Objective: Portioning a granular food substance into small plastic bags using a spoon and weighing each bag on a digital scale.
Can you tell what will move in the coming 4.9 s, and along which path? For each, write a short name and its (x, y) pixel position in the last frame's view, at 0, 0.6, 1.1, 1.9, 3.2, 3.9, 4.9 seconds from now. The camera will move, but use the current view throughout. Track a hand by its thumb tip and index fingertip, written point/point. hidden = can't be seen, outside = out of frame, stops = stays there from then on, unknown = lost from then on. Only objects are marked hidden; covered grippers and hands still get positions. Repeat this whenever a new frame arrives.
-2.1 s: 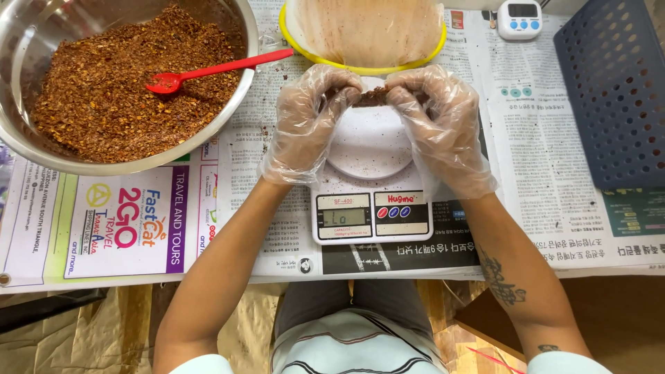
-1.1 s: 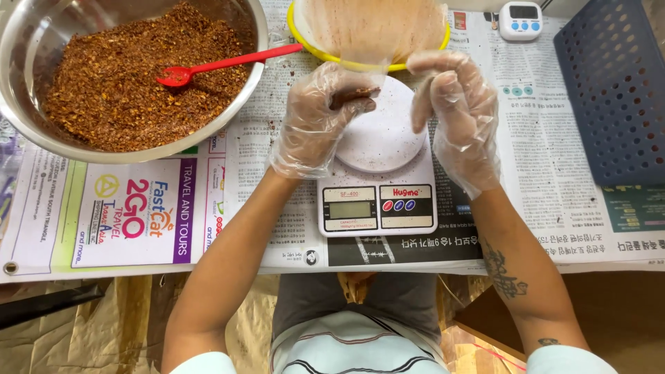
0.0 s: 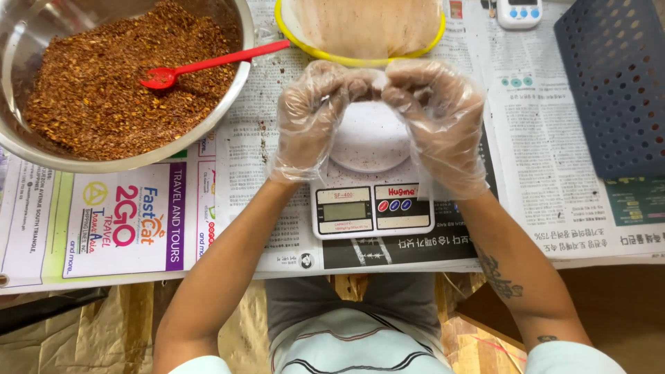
small clear plastic bag: (370, 85) (373, 82) (374, 96) (366, 125) (366, 115) (353, 109) (552, 95)
left hand: (354, 88)/(358, 78) (365, 88)/(373, 78) (376, 95)/(374, 95) (363, 131)/(325, 38) (366, 100)/(333, 58) (341, 98)/(332, 59) (532, 111)/(528, 103)
right hand: (387, 92)/(391, 77) (384, 83)/(396, 79) (370, 90)/(387, 64) (376, 127)/(404, 50) (392, 78)/(403, 38) (370, 104)/(379, 71) (540, 95)/(546, 88)

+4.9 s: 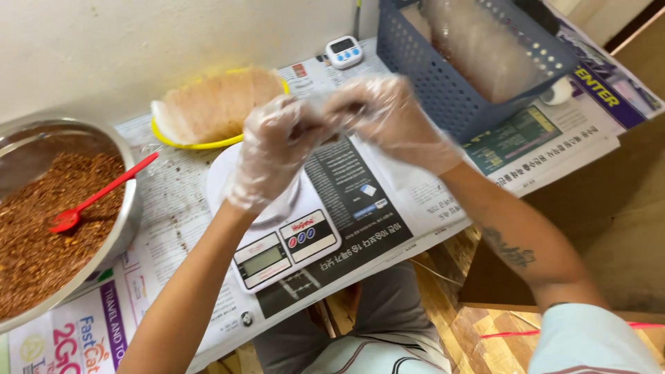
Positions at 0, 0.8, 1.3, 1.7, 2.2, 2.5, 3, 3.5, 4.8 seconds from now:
small clear plastic bag: (330, 116) (451, 27) hidden hidden hidden hidden hidden hidden hidden
left hand: (332, 129)/(325, 126) (438, 34)/outside (409, 19)/(414, 24) (418, 17)/(409, 20) (438, 16)/(417, 12) (343, 25)/(322, 19) (177, 56)/(171, 44) (199, 96)/(201, 104) (212, 92)/(201, 104)
right hand: (320, 120)/(321, 115) (445, 50)/(444, 49) (442, 76)/(437, 35) (436, 86)/(430, 89) (438, 63)/(441, 49) (447, 66)/(438, 61) outside/(383, 5) (213, 127)/(193, 96) (225, 117)/(221, 104)

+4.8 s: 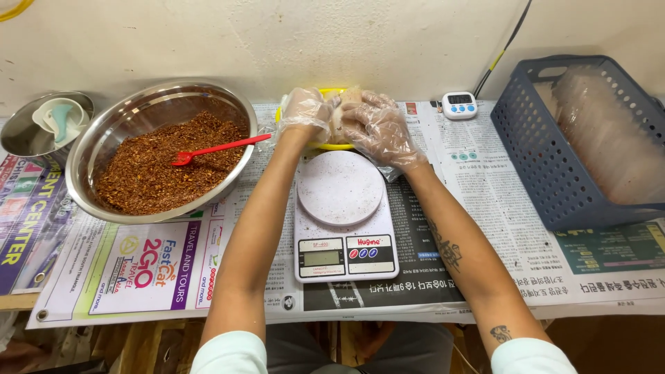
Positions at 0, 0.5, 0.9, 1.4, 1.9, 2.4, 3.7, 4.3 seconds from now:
small clear plastic bag: hidden hidden hidden (304, 87) (233, 91) (224, 116) (183, 117) (176, 113)
left hand: (338, 107)/(324, 113) (331, 111)/(321, 109) (322, 105)/(317, 107) (298, 84)/(310, 81) (236, 91)/(221, 77) (195, 122)/(160, 80) (187, 113)/(185, 111) (170, 118)/(183, 119)
right hand: (343, 130)/(344, 119) (345, 129)/(343, 122) (345, 130)/(343, 123) (344, 98)/(350, 86) (234, 98)/(240, 101) (235, 107)/(237, 117) (177, 129)/(149, 73) (159, 105)/(177, 112)

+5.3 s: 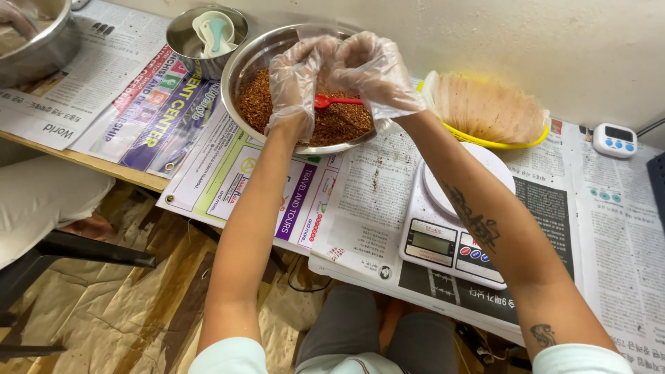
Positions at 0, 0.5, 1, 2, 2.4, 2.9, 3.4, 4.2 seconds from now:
small clear plastic bag: (324, 52) (343, 65) (354, 70) (351, 62) (342, 61) (349, 72) stops
left hand: (326, 45)/(329, 40) (348, 63)/(340, 73) (343, 68)/(350, 65) (357, 75)/(339, 59) (330, 59)/(345, 66) (345, 62)/(357, 73) (342, 63)/(348, 64) (349, 60)/(348, 43)
right hand: (332, 77)/(337, 62) (343, 44)/(346, 47) (353, 48)/(358, 37) (364, 44)/(364, 50) (354, 47)/(361, 40) (362, 50)/(352, 39) (349, 47)/(349, 56) (356, 59)/(344, 58)

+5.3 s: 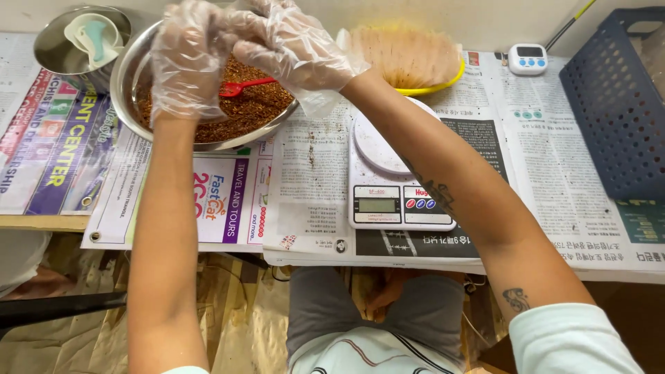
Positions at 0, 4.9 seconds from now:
small clear plastic bag: (226, 39) (167, 43)
red plastic spoon: (265, 81) (260, 29)
left hand: (210, 29)/(215, 27) (133, 23)/(186, 17)
right hand: (238, 47)/(224, 19) (275, 32)/(278, 42)

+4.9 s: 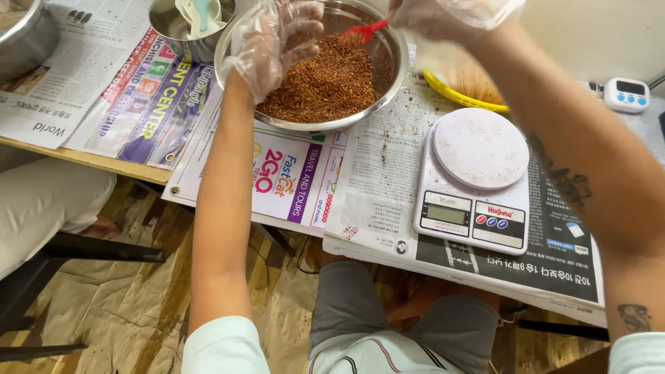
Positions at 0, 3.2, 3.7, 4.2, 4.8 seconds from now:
small clear plastic bag: (288, 26) (341, 33) (517, 107) (495, 117) (499, 125)
red plastic spoon: (380, 25) (383, 81) stops
left hand: (266, 2)/(311, 4) outside/(359, 5) (531, 99)/(535, 105) (508, 112)/(511, 104) (499, 114)/(499, 98)
right hand: (389, 30)/(392, 40) (484, 61)/(485, 65) (482, 224)/(496, 220) (485, 205)/(494, 193) (512, 134)/(515, 125)

